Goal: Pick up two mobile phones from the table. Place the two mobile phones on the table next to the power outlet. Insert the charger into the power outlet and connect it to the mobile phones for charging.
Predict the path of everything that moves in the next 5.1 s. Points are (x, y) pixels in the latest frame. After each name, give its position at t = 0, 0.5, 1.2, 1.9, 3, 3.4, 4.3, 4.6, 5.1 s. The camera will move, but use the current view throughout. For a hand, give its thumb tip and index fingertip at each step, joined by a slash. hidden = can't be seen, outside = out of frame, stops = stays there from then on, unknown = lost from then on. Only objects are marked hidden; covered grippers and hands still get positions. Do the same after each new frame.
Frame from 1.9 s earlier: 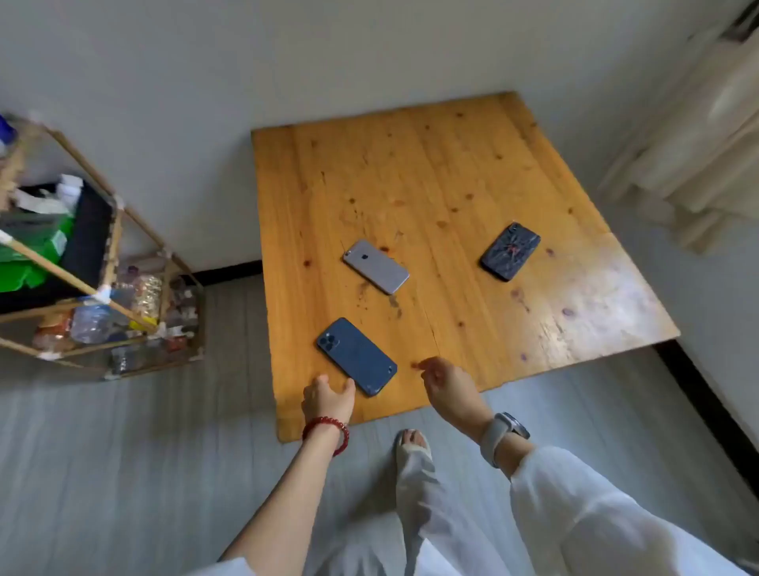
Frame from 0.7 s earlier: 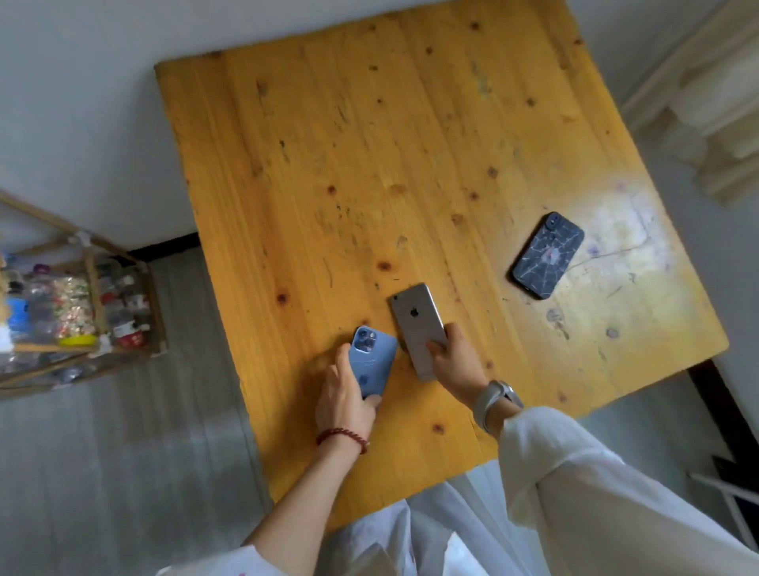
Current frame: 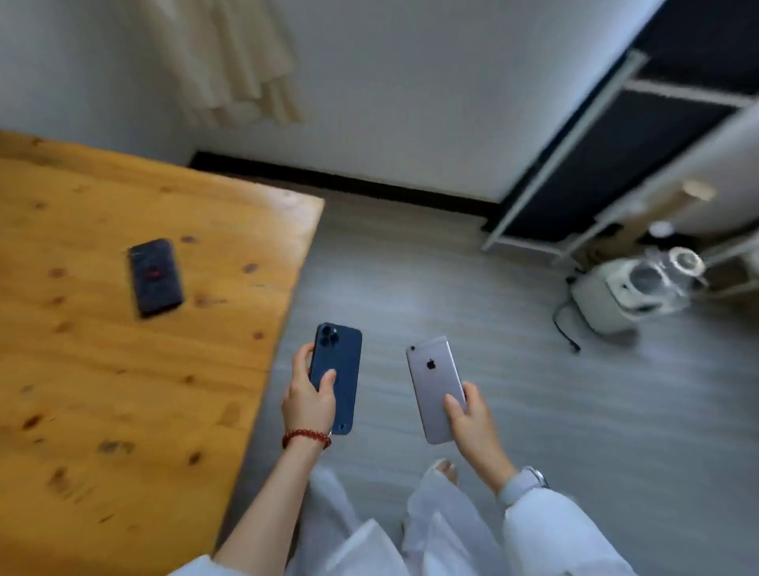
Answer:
dark blue phone: (338, 376) (716, 392) outside outside outside outside outside stops
silver iPhone: (436, 388) outside outside outside outside outside outside stops
left hand: (329, 370)/(315, 345) (703, 379)/(705, 354) outside outside outside outside outside outside outside
right hand: (447, 396)/(444, 388) outside outside outside outside outside outside outside outside

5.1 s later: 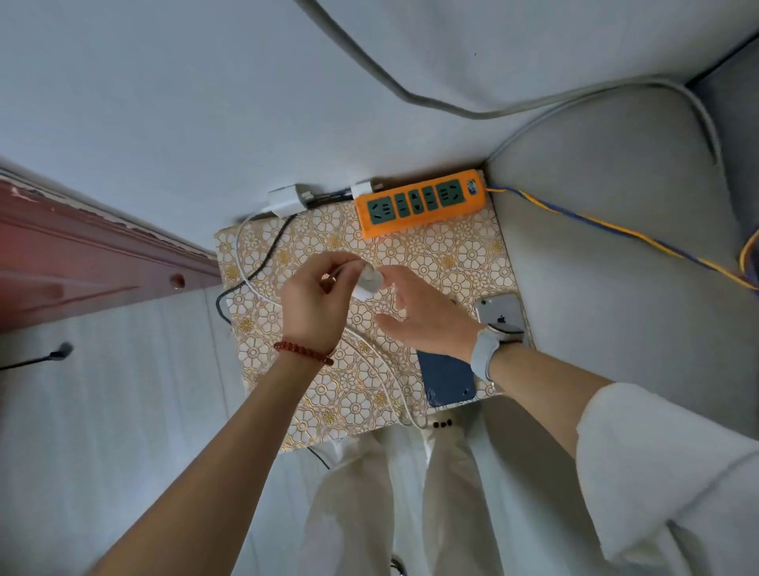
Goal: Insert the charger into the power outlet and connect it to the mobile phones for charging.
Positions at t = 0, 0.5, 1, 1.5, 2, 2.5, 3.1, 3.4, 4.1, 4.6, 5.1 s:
white charger with cable: (366, 281) (493, 188) (458, 186) (448, 187) (452, 185) (452, 198) (452, 221) (452, 225) (456, 210) (455, 196) (446, 187)
left hand: (357, 261)/(363, 260) (399, 297)/(408, 306) (314, 234)/(335, 238) (300, 229)/(320, 233) (354, 283)/(362, 268) (348, 318)/(356, 314) (420, 483)/(438, 460) (271, 452)/(278, 455) (338, 495)/(351, 477) (403, 474)/(380, 437) (498, 362)/(491, 338)
right hand: (374, 313)/(371, 274) (487, 177)/(489, 170) (448, 176)/(458, 168) (443, 185)/(435, 165) (447, 248)/(443, 224) (395, 412)/(408, 367) (442, 350)/(413, 363) (419, 548)/outside (548, 399)/(548, 393) (554, 386)/(546, 389) (526, 352)/(514, 354)

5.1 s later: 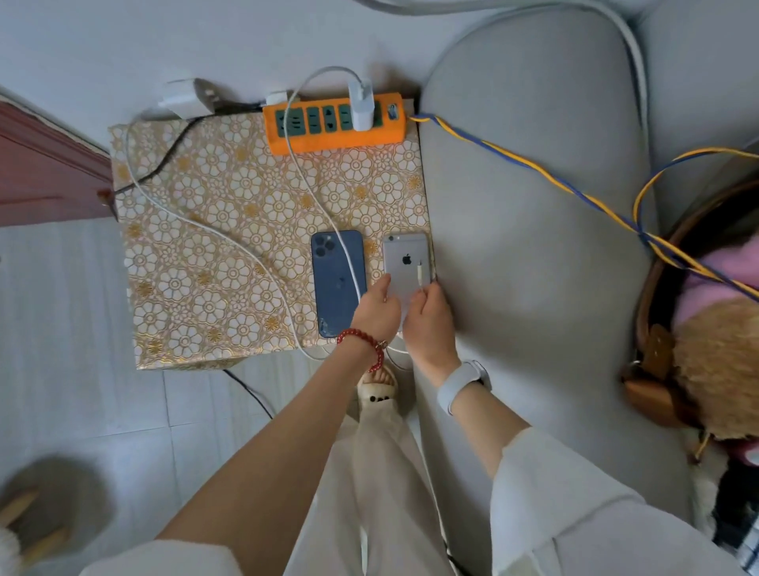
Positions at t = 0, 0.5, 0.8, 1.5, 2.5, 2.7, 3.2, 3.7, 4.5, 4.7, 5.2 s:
silver iPhone: (407, 273) (388, 293) (353, 272) (328, 260) (353, 290) (367, 297) (407, 279) (399, 278) stops
left hand: (391, 297)/(393, 275) (372, 291)/(380, 281) (336, 281)/(343, 270) (313, 269)/(317, 255) (336, 300)/(339, 284) (353, 305)/(351, 288) (394, 293)/(387, 272) (284, 285)/(286, 269) (269, 266)/(258, 275) (263, 271)/(257, 276) (269, 273)/(265, 278)
right hand: (421, 291)/(414, 293) (424, 296)/(412, 307) (402, 314)/(397, 336) (366, 310)/(362, 320) (375, 347)/(376, 371) (418, 327)/(414, 321) (468, 305)/(459, 281) (384, 294)/(381, 293) (425, 287)/(410, 244) (439, 279)/(442, 256) (406, 263)/(419, 228)

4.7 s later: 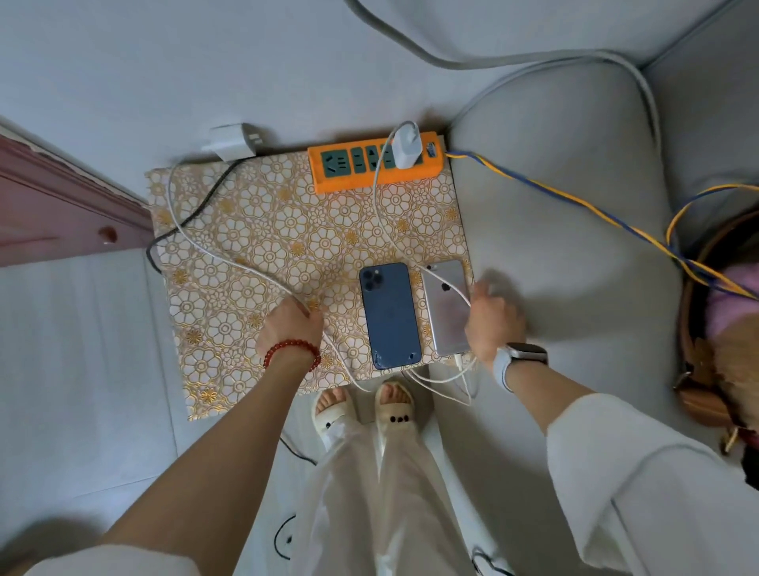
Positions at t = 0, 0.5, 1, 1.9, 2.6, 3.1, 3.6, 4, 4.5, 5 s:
white charger with cable: (232, 141) (232, 141) (230, 141) (264, 263) (311, 155) (386, 141) stops
left hand: (313, 309)/(304, 313) (321, 310)/(317, 315) (313, 323)/(319, 306) (263, 281)/(281, 274) (257, 262)/(267, 259) (295, 233)/(303, 238) (270, 205)/(276, 208) (252, 184)/(260, 186) (260, 179)/(268, 182) (257, 176)/(266, 180)
right hand: (486, 305)/(484, 282) (453, 291)/(460, 257) (451, 291)/(447, 289) (327, 356)/(313, 356) (311, 175)/(292, 139) (379, 156)/(378, 118) (376, 159)/(384, 122) (371, 155)/(380, 120) (379, 149)/(373, 118) (373, 147)/(370, 116)

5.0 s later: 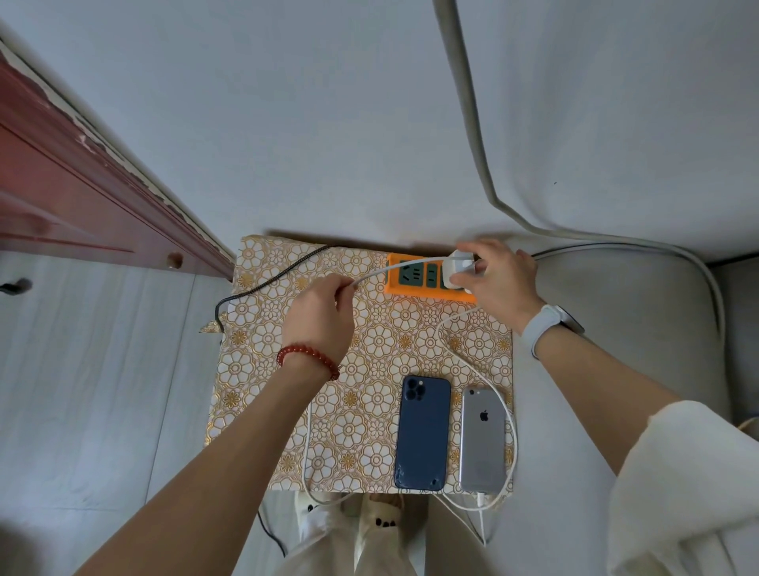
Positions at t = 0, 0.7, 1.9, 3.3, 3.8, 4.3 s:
white charger with cable: (458, 270) (464, 271) (459, 271) (459, 294) (499, 342) (494, 338)
left hand: (348, 281)/(353, 282) (363, 276)/(369, 279) (374, 263)/(379, 266) (329, 440)/(343, 455) outside outside
right hand: (451, 273)/(455, 245) (462, 275)/(470, 250) (465, 274)/(466, 247) (387, 574)/(364, 511) (515, 486)/(497, 505) outside

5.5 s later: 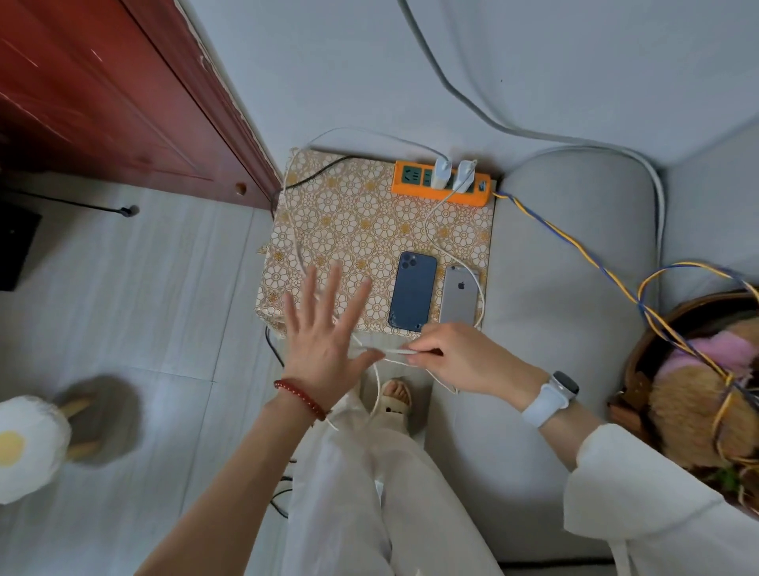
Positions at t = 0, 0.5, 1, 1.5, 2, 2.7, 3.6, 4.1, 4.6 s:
dark blue phone: (413, 291) (413, 291) (413, 291) (413, 291) (413, 291) (415, 296) (370, 268) (379, 265) (384, 272)
left hand: (383, 346)/(363, 276) (289, 332)/(298, 329) (400, 339)/(368, 273) (384, 350)/(379, 354) (370, 395)/(374, 354) (405, 305)/(401, 303) (362, 274)/(363, 272) (370, 273)/(373, 271) (378, 283)/(377, 281)
right hand: (402, 353)/(395, 357) (528, 277)/(524, 297) (424, 313)/(441, 326) (479, 315)/(469, 301) (474, 286)/(462, 287) (438, 304)/(433, 308) (408, 307)/(399, 319) (403, 306)/(394, 317) (407, 312)/(400, 327)

